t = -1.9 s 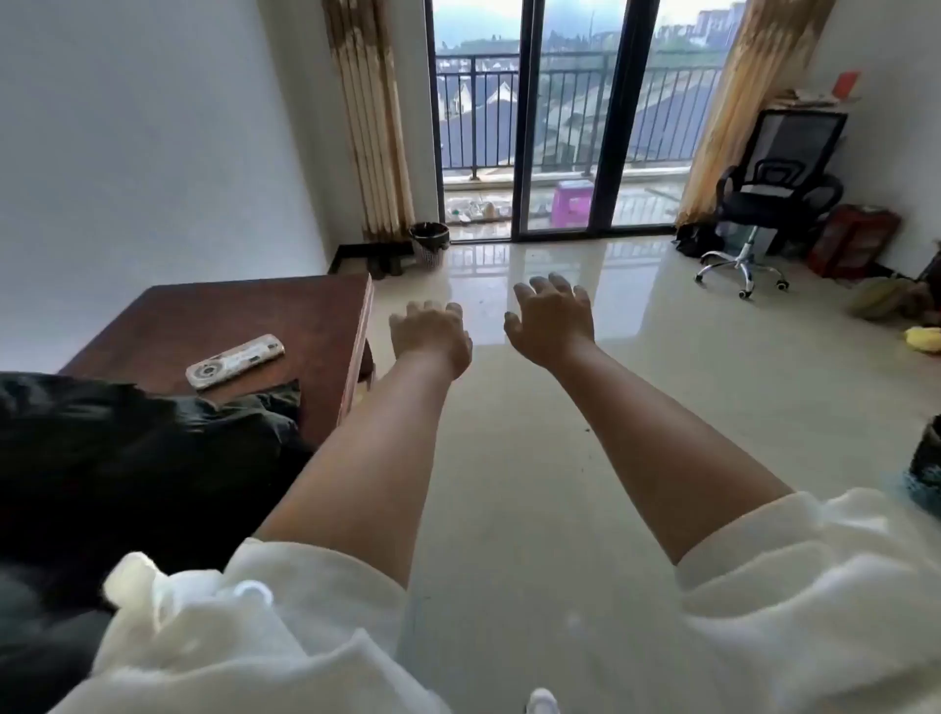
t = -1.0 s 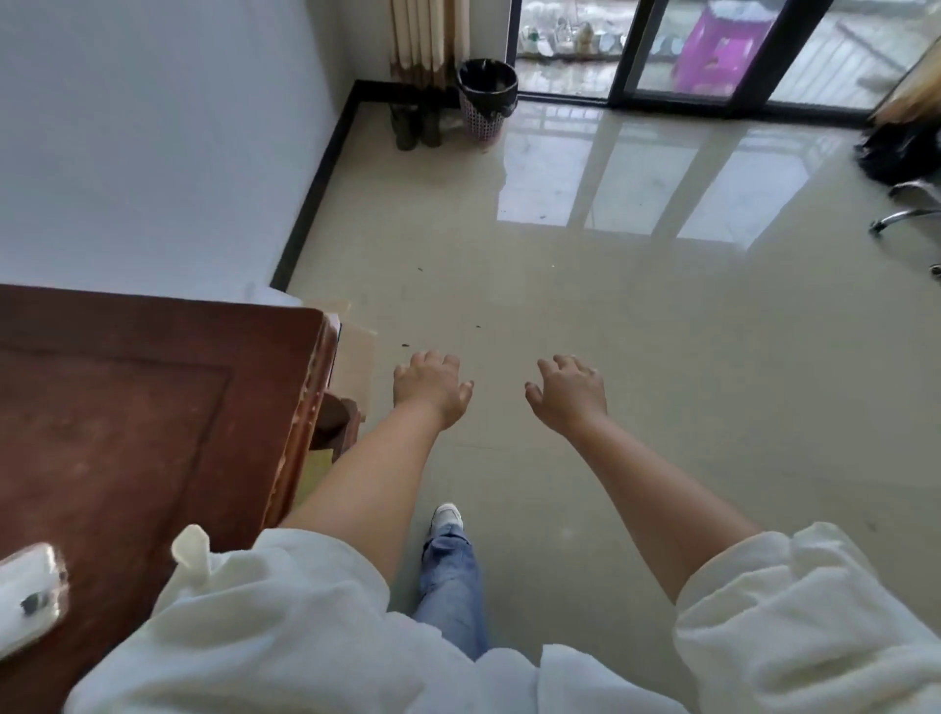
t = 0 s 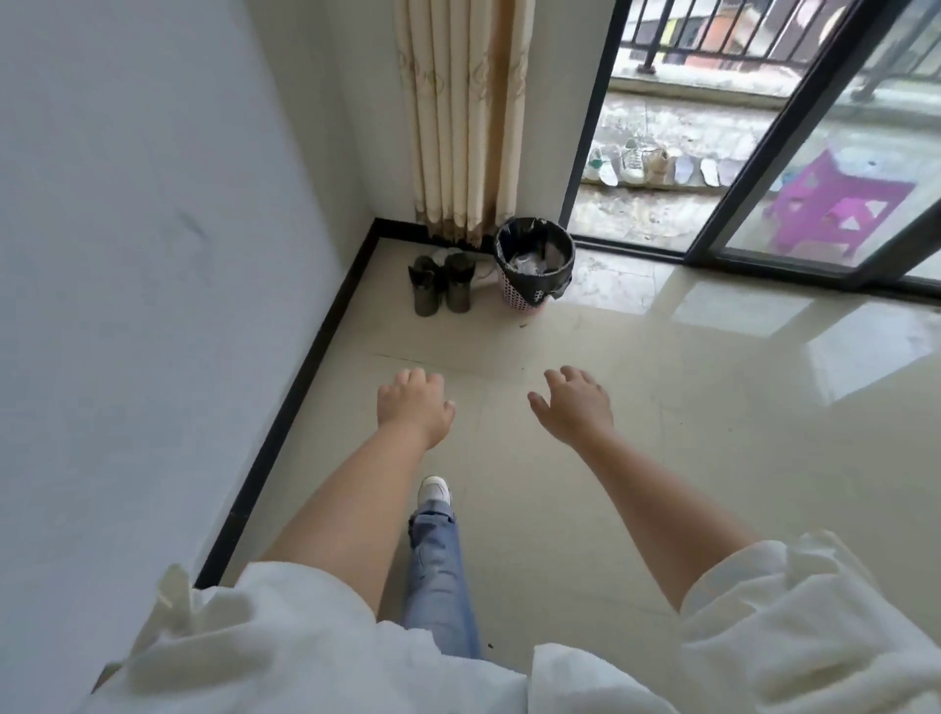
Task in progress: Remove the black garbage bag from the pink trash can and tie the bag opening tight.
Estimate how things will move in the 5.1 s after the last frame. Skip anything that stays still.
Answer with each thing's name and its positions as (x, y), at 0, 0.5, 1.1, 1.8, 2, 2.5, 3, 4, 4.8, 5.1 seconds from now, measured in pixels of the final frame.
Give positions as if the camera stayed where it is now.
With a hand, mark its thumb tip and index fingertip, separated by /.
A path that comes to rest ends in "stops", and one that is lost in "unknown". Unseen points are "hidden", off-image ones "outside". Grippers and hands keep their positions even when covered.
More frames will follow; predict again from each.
black garbage bag with plastic waste: (534, 256) (534, 256) (534, 256) (526, 254) (531, 254) (530, 251) (534, 253) (512, 261) stops
left hand: (448, 397)/(429, 386) (491, 204)/(481, 203) (516, 226)/(510, 226) (512, 267)/(509, 269) (517, 260)/(511, 263) (509, 244)/(505, 247) (503, 242)/(507, 240) (486, 262)/(504, 254) (497, 209)/(498, 205) (488, 212)/(488, 211)
right hand: (533, 395)/(548, 382) (549, 217)/(564, 221) (542, 240)/(549, 243) (517, 275)/(521, 277) (527, 266)/(528, 272) (508, 269)/(522, 272) (559, 278)/(558, 276) (557, 228)/(555, 227) (546, 242)/(551, 235) (559, 225)/(562, 222)

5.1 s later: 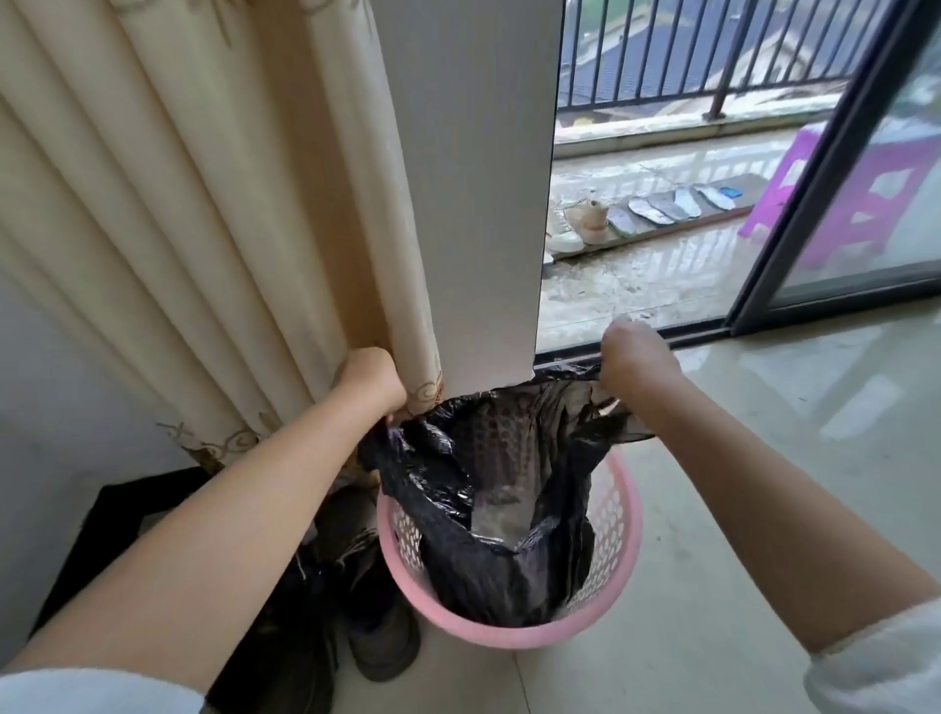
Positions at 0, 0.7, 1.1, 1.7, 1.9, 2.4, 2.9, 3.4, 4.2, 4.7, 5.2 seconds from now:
black garbage bag with plastic waste: (503, 498) (533, 372) (742, 281) (900, 709) outside outside outside outside outside outside outside
left hand: (387, 404)/(383, 398) outside outside outside outside/(909, 507) (827, 639)/(834, 586) (780, 548)/(780, 563) (768, 546)/(791, 558) (798, 556)/(835, 626) (800, 646)/(818, 656) (790, 580)/(817, 589)
right hand: (618, 368)/(611, 353) outside outside outside outside (932, 674)/(910, 622) outside outside (829, 655)/(843, 696) (878, 698)/(858, 659) (871, 640)/(851, 626)

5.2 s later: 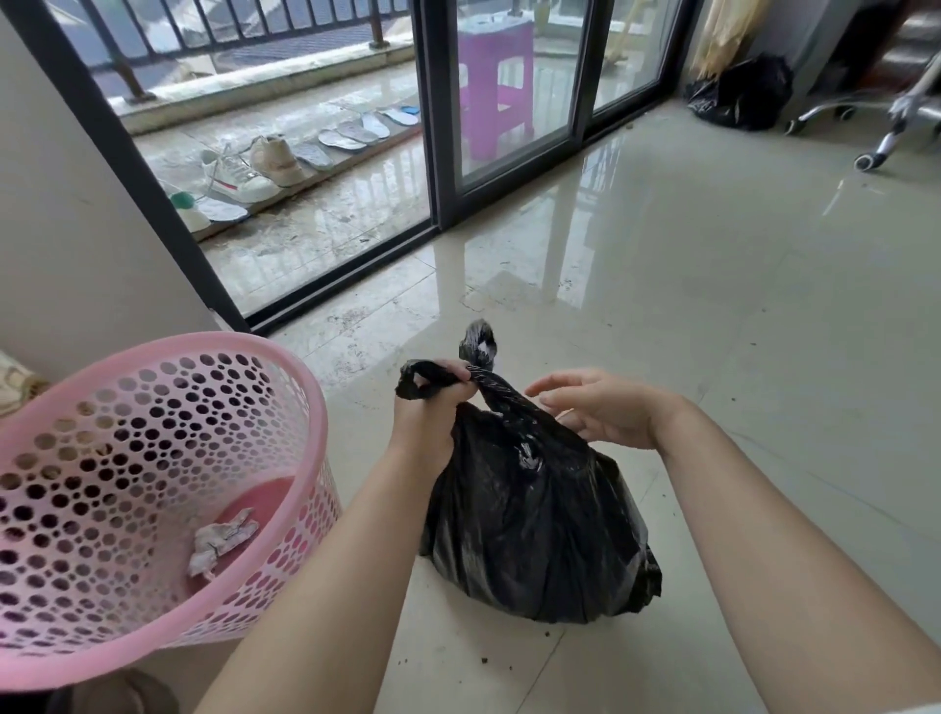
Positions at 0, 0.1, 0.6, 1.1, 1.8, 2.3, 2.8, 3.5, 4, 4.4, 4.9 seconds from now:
black garbage bag with plastic waste: (535, 508) (532, 509) (543, 502) (537, 522) (548, 517) (548, 513) (542, 498) (496, 534) (489, 560) (493, 557) (498, 563)
left hand: (470, 392)/(470, 383) (480, 396)/(466, 385) (438, 353)/(479, 359) (471, 407)/(439, 448) (467, 404)/(459, 422) (492, 436)/(504, 438) (484, 370)/(503, 409) (456, 409)/(466, 435) (521, 489)/(495, 485) (500, 464)/(465, 485) (504, 465)/(490, 478)
right hand: (532, 405)/(518, 402) (540, 380)/(532, 390) (613, 305)/(605, 328) (570, 414)/(617, 432) (643, 487)/(636, 462) (632, 472)/(645, 502) (627, 368)/(619, 389) (563, 407)/(556, 423) (542, 432)/(540, 435) (539, 423)/(537, 426) (536, 384)/(528, 412)

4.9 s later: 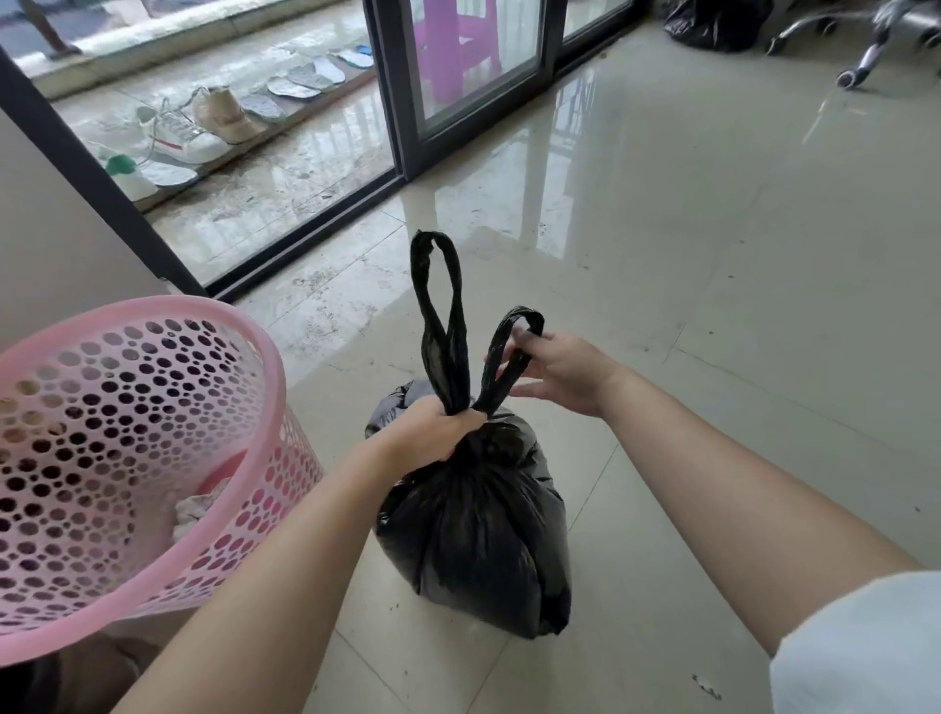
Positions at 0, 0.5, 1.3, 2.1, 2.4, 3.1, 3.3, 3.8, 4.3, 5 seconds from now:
black garbage bag with plastic waste: (473, 508) (494, 470) (440, 433) (484, 476) (482, 507) (496, 505) (496, 511) (500, 520) (506, 514) (487, 514)
left hand: (476, 413)/(462, 426) (447, 394)/(446, 399) (445, 412)/(404, 401) (435, 405)/(442, 404) (415, 404)/(420, 385) (456, 423)/(447, 420) (459, 431)/(452, 424) (468, 430)/(456, 423) (476, 406)/(480, 408) (402, 336)/(406, 393)
right hand: (503, 327)/(496, 356) (533, 317)/(545, 312) (538, 341)/(538, 367) (509, 414)/(492, 435) (503, 425)/(498, 433) (517, 447)/(485, 454) (538, 461)/(519, 456) (495, 432)/(474, 422) (518, 399)/(509, 403) (522, 413)/(516, 407)

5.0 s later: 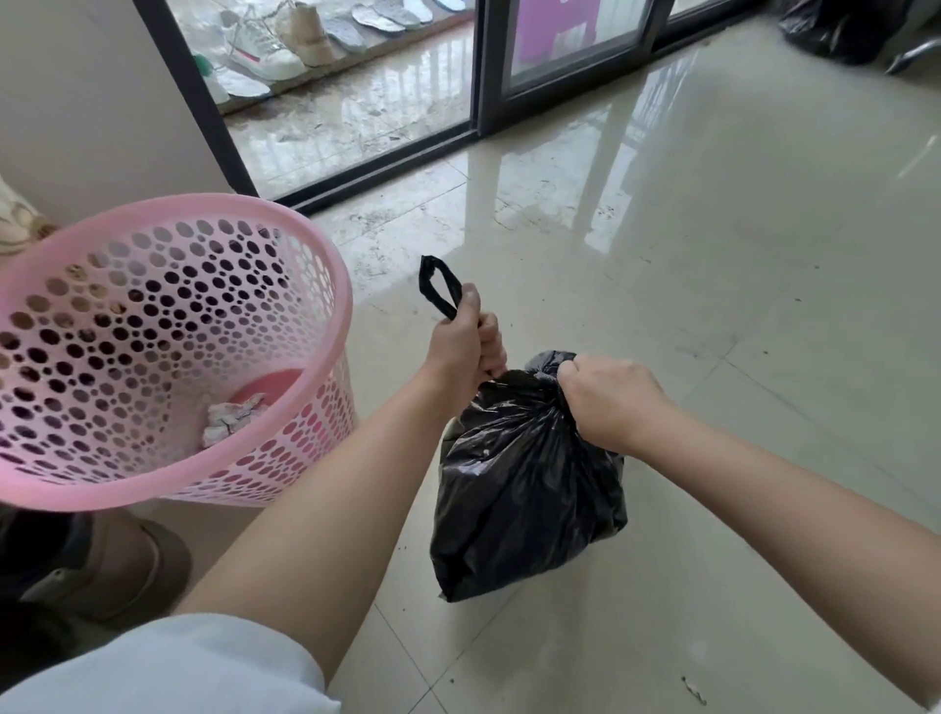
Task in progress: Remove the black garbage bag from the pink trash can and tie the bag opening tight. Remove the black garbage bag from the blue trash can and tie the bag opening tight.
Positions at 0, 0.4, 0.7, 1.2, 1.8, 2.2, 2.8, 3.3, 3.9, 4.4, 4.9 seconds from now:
black garbage bag with plastic waste: (526, 478) (521, 476) (516, 483) (518, 479) (524, 493) (650, 362) outside hidden outside outside outside
left hand: (475, 285)/(476, 340) (490, 306)/(480, 354) (515, 342)/(502, 387) (521, 336)/(501, 321) (565, 270)/(547, 274) outside unknown
right hand: (579, 387)/(571, 381) (601, 423)/(609, 444) (583, 429)/(575, 425) (591, 408)/(578, 405) (624, 328)/(612, 333) outside unknown

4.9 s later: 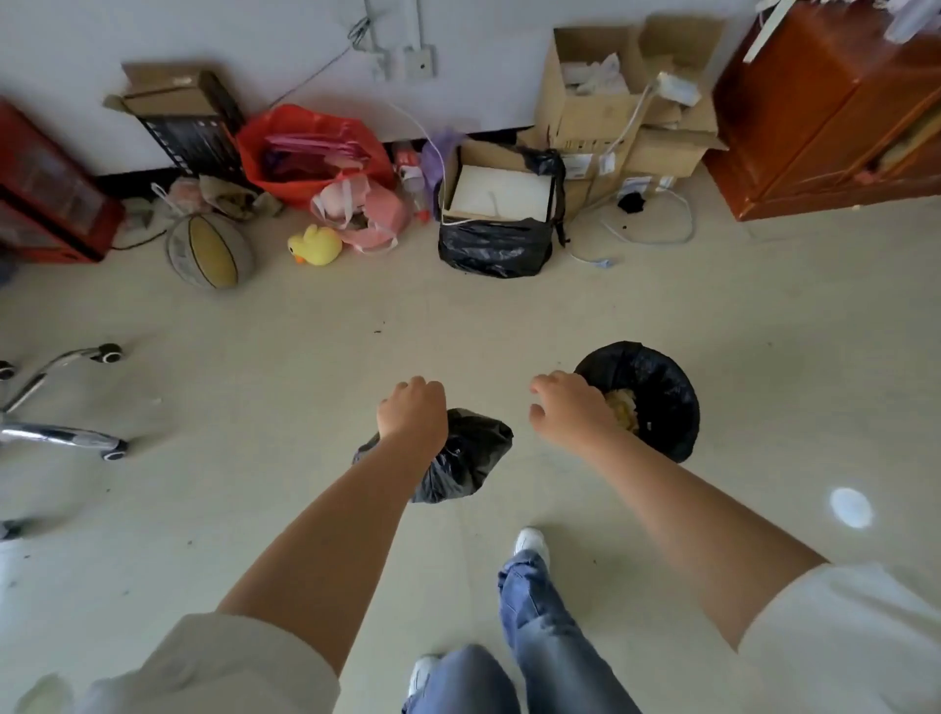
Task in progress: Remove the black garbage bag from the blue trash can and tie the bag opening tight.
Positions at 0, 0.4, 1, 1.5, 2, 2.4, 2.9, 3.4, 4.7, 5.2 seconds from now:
black garbage bag with plastic waste: (453, 453) (465, 413) (464, 431) stops
black garbage bag with food scraps: (641, 399) (641, 399) (641, 399) (641, 399) (625, 408) (621, 410) (620, 412) (630, 418) (622, 405) (626, 405)
left hand: (429, 406)/(429, 398) (463, 401)/(462, 398) (543, 420)/(539, 410) (662, 449)/(645, 437) (633, 470)/(625, 462) (619, 441)/(614, 445) (661, 451)/(642, 437) (613, 435)/(617, 444) (623, 438)/(612, 426) (617, 423)/(617, 412)
right hand: (536, 398)/(536, 387) (537, 393)/(537, 388) (616, 420)/(613, 416) (703, 446)/(697, 439) (659, 462)/(651, 456) (644, 434)/(642, 436) (678, 443)/(673, 436) (660, 439)/(663, 440) (701, 397)/(682, 383) (690, 384)/(692, 389)

